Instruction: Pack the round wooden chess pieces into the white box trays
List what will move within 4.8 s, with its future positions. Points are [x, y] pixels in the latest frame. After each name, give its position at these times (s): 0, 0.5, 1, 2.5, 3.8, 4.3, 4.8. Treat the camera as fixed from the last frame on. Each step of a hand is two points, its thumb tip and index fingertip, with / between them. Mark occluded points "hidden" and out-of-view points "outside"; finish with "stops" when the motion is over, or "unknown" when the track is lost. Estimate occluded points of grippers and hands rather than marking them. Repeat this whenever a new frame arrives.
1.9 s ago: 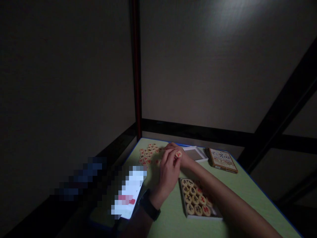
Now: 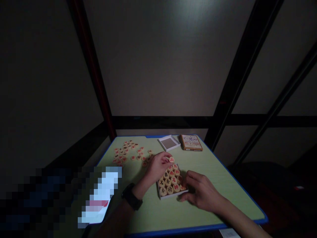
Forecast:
round wooden chess piece with red character: [171, 159] [179, 179] [184, 182] [183, 186] [183, 186] hidden hidden
large printed chess box lid: [191, 142] [191, 142] [191, 142] [191, 142] [191, 140] [172, 162] [169, 172]
left hand: [172, 163]/[172, 158] [181, 185]/[183, 164] [168, 155]/[167, 154] [159, 155]/[160, 159] [161, 162]/[163, 169] [155, 154]/[159, 158] [157, 158]/[160, 165]
right hand: [178, 202]/[183, 188] [180, 184]/[175, 179] [185, 189]/[184, 182] [182, 198]/[177, 176] [187, 144]/[192, 137] [171, 165]/[171, 160] [156, 170]/[165, 167]

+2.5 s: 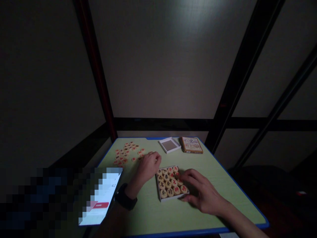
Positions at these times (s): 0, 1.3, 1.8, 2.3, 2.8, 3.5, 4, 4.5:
large printed chess box lid: [191, 145] [191, 142] [172, 165] [170, 176] [170, 181] [170, 182] [172, 182] [174, 175]
left hand: [160, 157]/[161, 161] [161, 164]/[163, 171] [156, 156]/[160, 159] [158, 160]/[160, 167] [159, 165]/[162, 167] [163, 199]/[164, 170] [163, 198]/[164, 169] [170, 183]/[167, 163]
right hand: [183, 200]/[177, 178] [188, 146]/[192, 140] [171, 167]/[172, 162] [157, 172]/[165, 169] [174, 180]/[175, 182] [180, 177]/[180, 182] [177, 173]/[176, 172] [177, 172]/[178, 162]

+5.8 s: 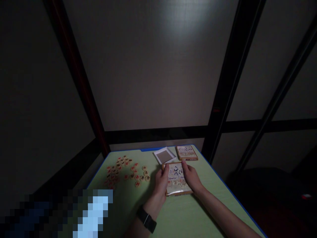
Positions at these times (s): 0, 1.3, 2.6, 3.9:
large printed chess box lid: [178, 178] [182, 172] [199, 173] [200, 177]
small white box tray with brown bottom: [164, 155] [164, 154] [170, 195] [142, 166]
left hand: [169, 164]/[171, 168] [162, 159]/[166, 161] [158, 212]/[165, 204] [161, 194]/[162, 194]
right hand: [181, 159]/[176, 169] [188, 177]/[188, 176] [207, 177]/[212, 176] [141, 174]/[140, 168]

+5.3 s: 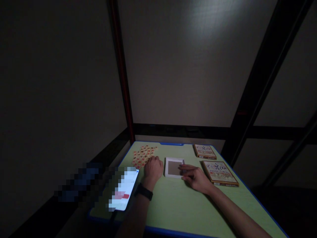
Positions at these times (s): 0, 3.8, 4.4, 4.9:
small white box tray with brown bottom: [174, 167] [173, 175] stops
left hand: [159, 161]/[158, 162] [171, 171]/[172, 170] [163, 165]/[164, 164] [166, 168]/[166, 167]
right hand: [182, 177]/[181, 181] [144, 151]/[142, 154] [159, 151]/[155, 152] [162, 155]/[156, 154]

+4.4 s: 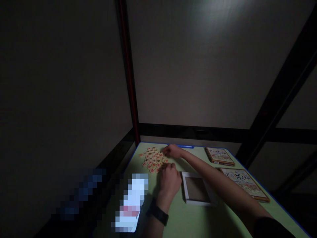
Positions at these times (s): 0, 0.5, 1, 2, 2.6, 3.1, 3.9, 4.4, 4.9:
left hand: [174, 171]/[175, 169] [178, 175]/[176, 173] [180, 175]/[179, 179] [181, 175]/[180, 179] [181, 175]/[179, 180] [182, 176]/[180, 179] [182, 182]/[182, 181] [180, 185]/[180, 180] unknown
right hand: [168, 154]/[163, 155] [171, 159]/[164, 157] [169, 161]/[164, 160] [172, 162]/[167, 162] [164, 156]/[159, 158] [163, 156]/[159, 158] [148, 159]/[148, 158] [148, 149]/[149, 147] [149, 149]/[147, 147]

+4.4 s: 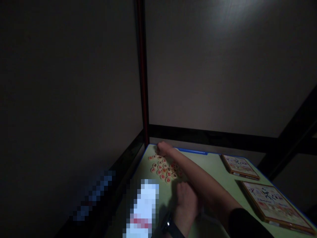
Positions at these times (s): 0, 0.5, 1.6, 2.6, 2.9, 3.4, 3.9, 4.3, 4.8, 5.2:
small round wooden chess piece: hidden hidden [209, 182] [204, 188] [201, 188] [202, 189] [203, 189] stops
right hand: [158, 152]/[158, 149] [159, 153]/[156, 150] [208, 185]/[203, 182] [206, 192]/[203, 189] [202, 192]/[198, 185] [202, 193]/[199, 186] [208, 194]/[201, 185] [216, 182]/[210, 179] [215, 184]/[208, 181] [215, 185]/[207, 179]

